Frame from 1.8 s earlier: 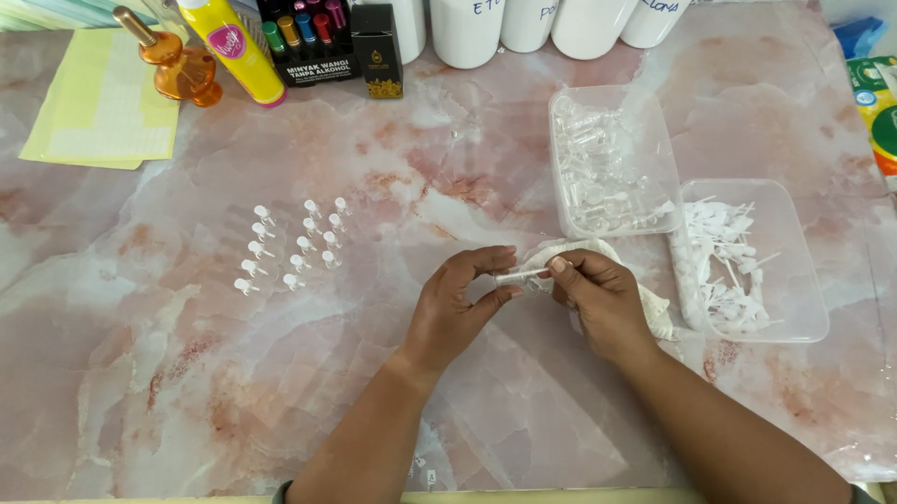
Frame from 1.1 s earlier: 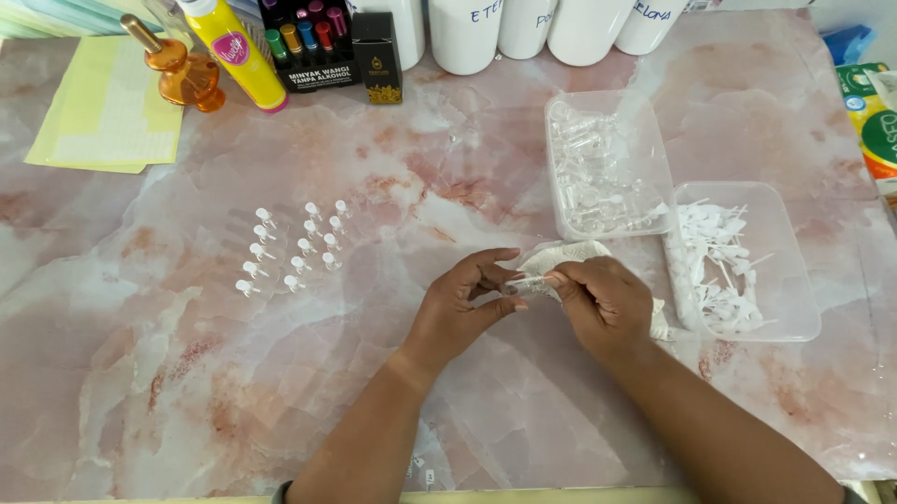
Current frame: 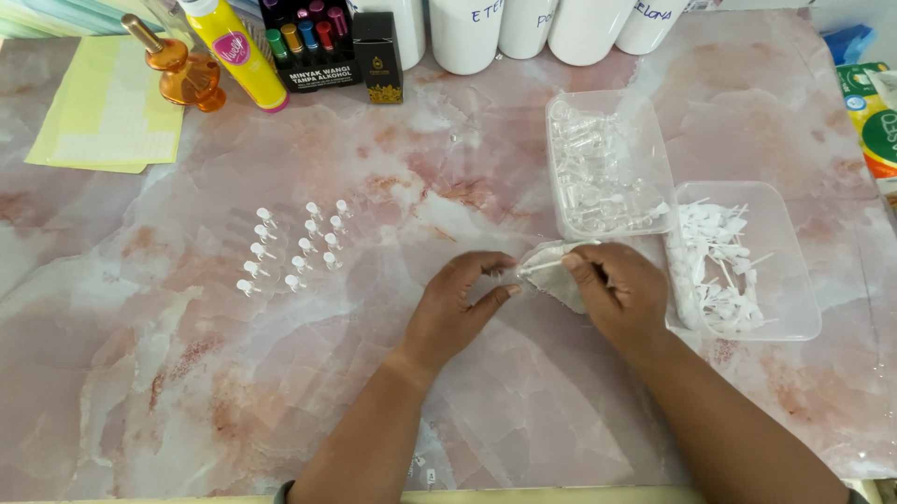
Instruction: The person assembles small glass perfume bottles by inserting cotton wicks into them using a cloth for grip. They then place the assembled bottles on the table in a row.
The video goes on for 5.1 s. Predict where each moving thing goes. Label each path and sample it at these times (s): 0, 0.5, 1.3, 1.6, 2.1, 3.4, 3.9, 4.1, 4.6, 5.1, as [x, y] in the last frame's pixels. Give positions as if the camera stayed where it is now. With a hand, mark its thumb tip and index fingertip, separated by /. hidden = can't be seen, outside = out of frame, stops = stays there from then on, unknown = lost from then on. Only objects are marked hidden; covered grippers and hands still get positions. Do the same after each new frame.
white cotton swab: [544, 265] [498, 264] [493, 251] stops
small clear glass vial: [502, 276] [474, 245] [511, 269] [513, 268] [523, 275] [532, 292] [524, 286] [522, 284] [515, 279] [520, 277]
off-white cloth: [556, 273] [556, 273] [541, 273] [524, 279] [546, 295] [566, 308] [537, 299] [532, 300] [551, 310] [552, 308]
left hand: [514, 286]/[513, 259] [486, 254]/[476, 236] [528, 296]/[508, 265] [533, 296]/[518, 268] [521, 283]/[534, 265] [532, 297]/[524, 238] [527, 297]/[503, 240] [521, 299]/[505, 248] [524, 293]/[522, 260] [532, 284]/[515, 255]
right hand: [571, 252]/[567, 256] [510, 280]/[506, 266] [540, 273]/[541, 264] [534, 279]/[528, 266] [541, 280]/[542, 275] [557, 283]/[553, 271] [527, 289]/[527, 263] [518, 298]/[518, 272] [526, 283]/[530, 251] [538, 271]/[550, 252]

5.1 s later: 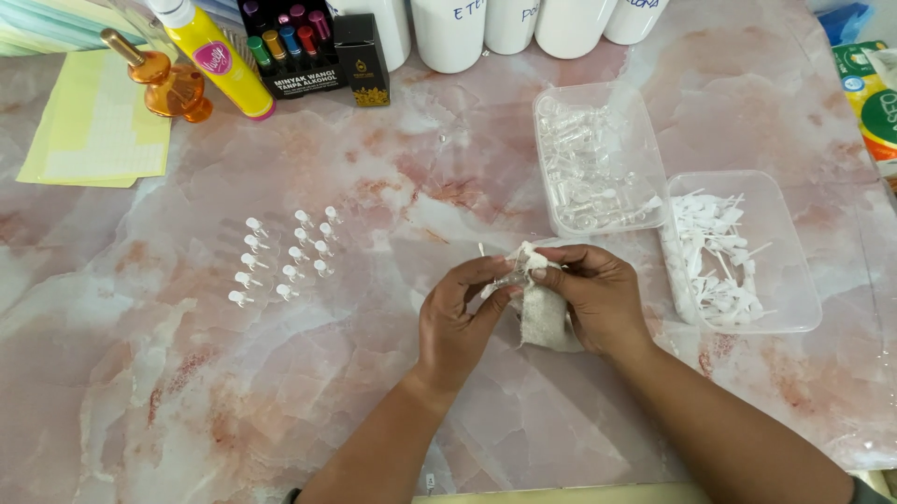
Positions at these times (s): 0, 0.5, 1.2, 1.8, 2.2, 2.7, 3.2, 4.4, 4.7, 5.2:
small clear glass vial: [507, 279] [500, 276] [513, 279] [508, 275] [489, 276] [512, 284] [535, 294] [503, 267] [495, 261] [499, 260]
off-white cloth: [542, 308] [536, 314] [534, 315] [524, 325] [544, 305] [544, 318] [540, 340] [655, 307] stops
left hand: [520, 285]/[501, 257] [509, 286]/[488, 250] [522, 289]/[492, 240] [518, 289]/[480, 235] [502, 284]/[462, 227] [523, 297]/[497, 239] [531, 301]/[504, 257] [497, 279]/[475, 226] [493, 275]/[471, 220] [497, 270]/[495, 221]
right hand: [527, 272]/[539, 251] [520, 276]/[529, 258] [531, 267]/[531, 251] [522, 271]/[520, 256] [546, 259]/[539, 243] [539, 268]/[537, 256] [535, 272]/[523, 265] [529, 281]/[517, 245] [532, 278]/[509, 256] [526, 273]/[513, 267]

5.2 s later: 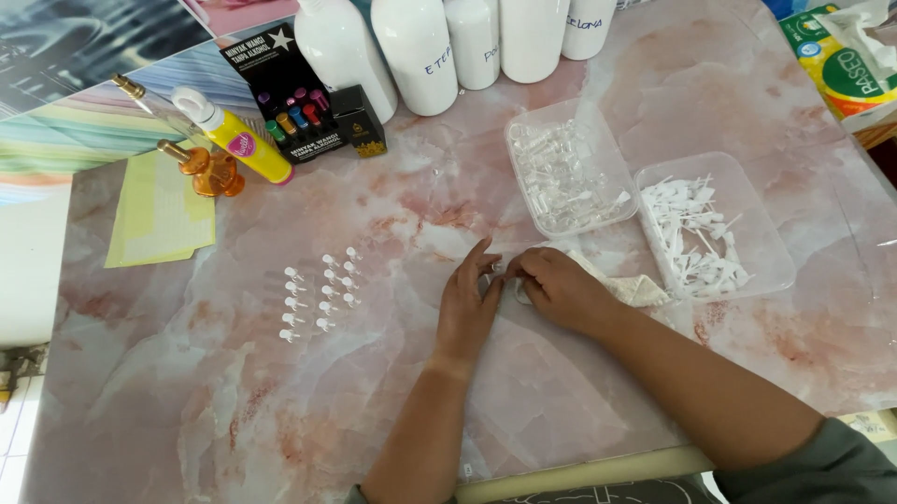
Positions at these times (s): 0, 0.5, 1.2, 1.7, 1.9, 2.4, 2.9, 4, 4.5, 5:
small clear glass vial: [498, 270] [486, 271] [517, 277] [491, 268] [491, 268] [491, 268] [491, 268] [491, 268] [496, 273] [502, 277]
off-white cloth: [617, 287] [546, 282] [561, 291] [563, 287] [550, 273] [535, 244] [562, 263] stops
white plastic stopper with stem: hidden hidden hidden hidden hidden hidden hidden hidden [516, 264] [528, 243]
left hand: [498, 279]/[488, 238] [489, 279]/[470, 234] [527, 286]/[516, 256] [533, 318]/[537, 266] [524, 300]/[535, 284] [521, 289]/[516, 263] [636, 275]/[620, 223] [757, 243]/[670, 200] [508, 280]/[478, 246] [515, 284]/[497, 254]
right hand: [524, 277]/[512, 274] [551, 268]/[529, 241] [536, 274]/[528, 256] [566, 273]/[551, 270] [567, 298]/[557, 285] [537, 274]/[532, 260] [674, 213]/[662, 190] [674, 217]/[680, 218] [524, 265]/[510, 254] [534, 241]/[523, 231]

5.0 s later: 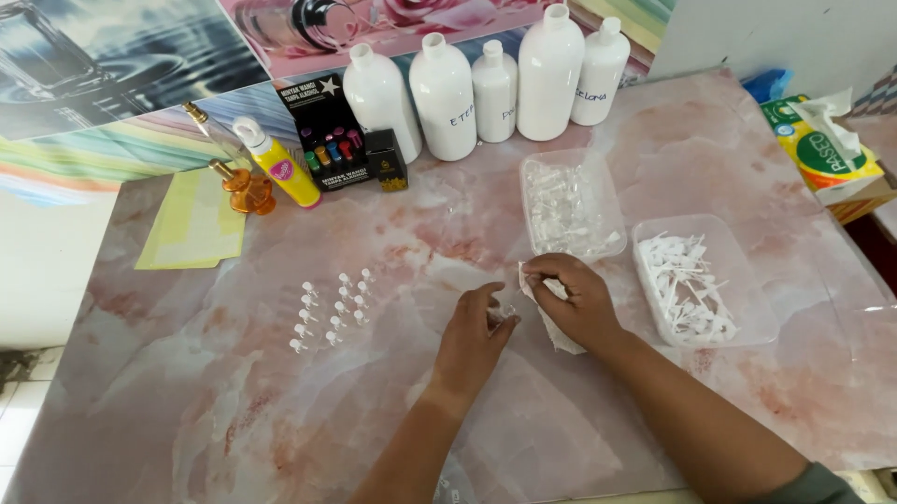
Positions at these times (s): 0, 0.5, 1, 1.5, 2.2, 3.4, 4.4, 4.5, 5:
small clear glass vial: [502, 309] [507, 325] [506, 328] [500, 330] [502, 327] [513, 344] [513, 336] [511, 334] [509, 325]
white plastic stopper with stem: [528, 279] [516, 311] [518, 319] [517, 325] [518, 322] [524, 341] [529, 332] [529, 329] [521, 322]
left hand: [514, 317]/[499, 288] [521, 333]/[509, 317] [511, 335]/[506, 316] [513, 335]/[507, 316] [511, 335]/[503, 313] [520, 349]/[514, 335] [522, 344]/[520, 323] [521, 342]/[519, 321] [518, 337]/[509, 313]
right hand: [534, 278]/[525, 268] [526, 314]/[517, 297] [531, 322]/[522, 309] [528, 323]/[523, 310] [532, 321]/[522, 309] [531, 334]/[536, 361] [528, 334]/[543, 356] [529, 336]/[531, 351] [530, 325]/[525, 313]

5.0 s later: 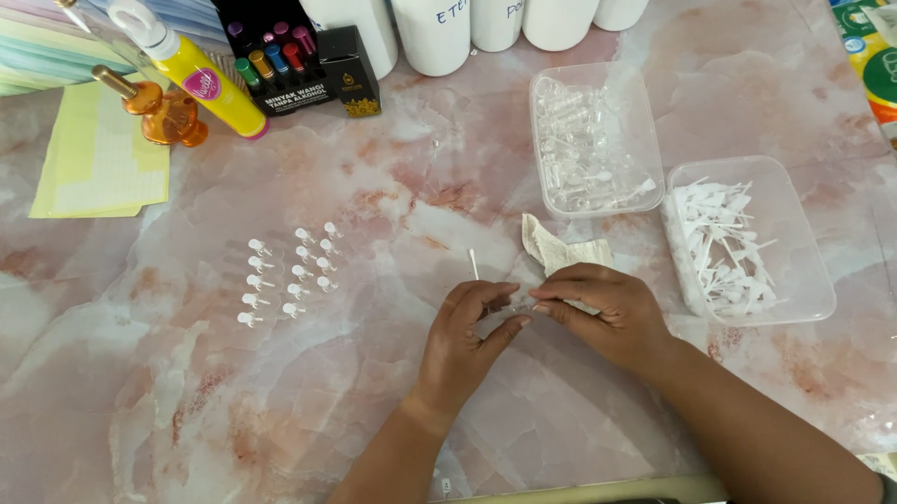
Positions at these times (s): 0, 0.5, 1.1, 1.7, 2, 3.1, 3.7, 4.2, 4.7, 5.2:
small clear glass vial: [516, 302] [524, 316] [522, 303] [516, 298] [517, 295] [393, 308] [327, 314] [324, 302] stops
white plastic stopper with stem: [530, 298] [534, 311] [533, 302] [514, 288] [519, 284] [393, 298] [322, 305] [320, 297] stops
left hand: [525, 316]/[515, 286] [527, 320]/[519, 302] [528, 312]/[521, 293] [528, 308]/[513, 287] [514, 299]/[516, 278] [404, 339]/[366, 291] [360, 338]/[298, 311] [364, 338]/[300, 310] [376, 334]/[333, 312] [555, 302]/[552, 273]
right hand: [542, 302]/[536, 288] [546, 309]/[539, 297] [537, 309]/[539, 290] [528, 316]/[529, 277] [527, 305]/[528, 271] [407, 307]/[402, 281] [343, 313]/[334, 283] [348, 308]/[344, 285] [354, 303]/[350, 285] [560, 289]/[555, 264]

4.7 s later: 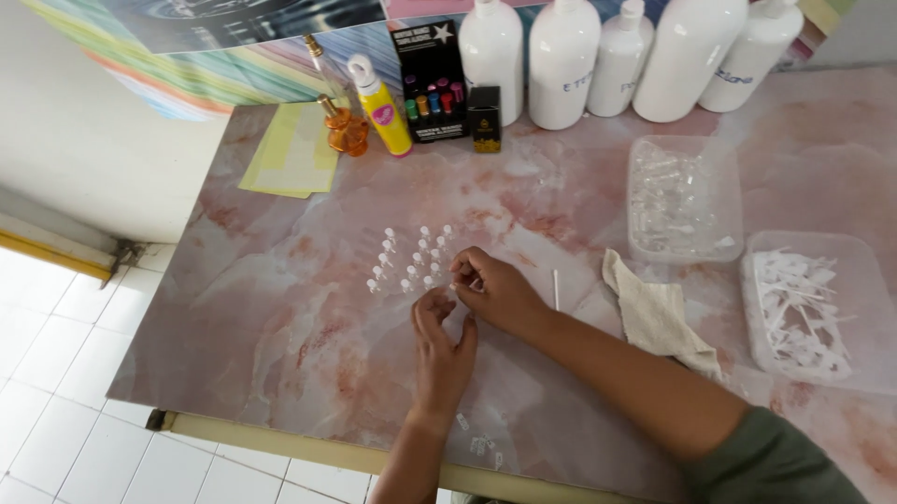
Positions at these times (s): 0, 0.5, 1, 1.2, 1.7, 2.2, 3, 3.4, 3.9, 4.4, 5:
white cotton swab: [556, 290] [556, 290] [556, 290] [556, 290] [556, 290] [556, 290] [556, 290] [556, 290] [556, 290] [677, 281] [630, 303]
off-white cloth: [655, 315] [655, 315] [655, 315] [655, 315] [655, 315] [655, 315] [653, 283] [712, 313] [681, 287] stops
small clear glass vial: hidden hidden hidden hidden hidden [620, 265] [591, 289] [559, 265] [562, 272] [602, 307] [606, 312]
left hand: [467, 318]/[440, 292] [622, 331]/[624, 304] [628, 296]/[631, 275] [695, 183]/[672, 167] [690, 172]/[670, 154] [627, 278]/[614, 254] [598, 303]/[596, 272] [565, 280]/[554, 254] [567, 286]/[562, 260] [610, 321]/[611, 293] [615, 326]/[611, 296]
right hand: [457, 289]/[457, 274] [629, 320]/[628, 297] [650, 296]/[639, 282] [693, 204]/[697, 173] [676, 198]/[679, 177] [623, 270]/[627, 253] [635, 292]/[636, 272] [591, 309]/[587, 291] [583, 324]/[575, 315] [685, 278]/[695, 256] [643, 304]/[640, 285]

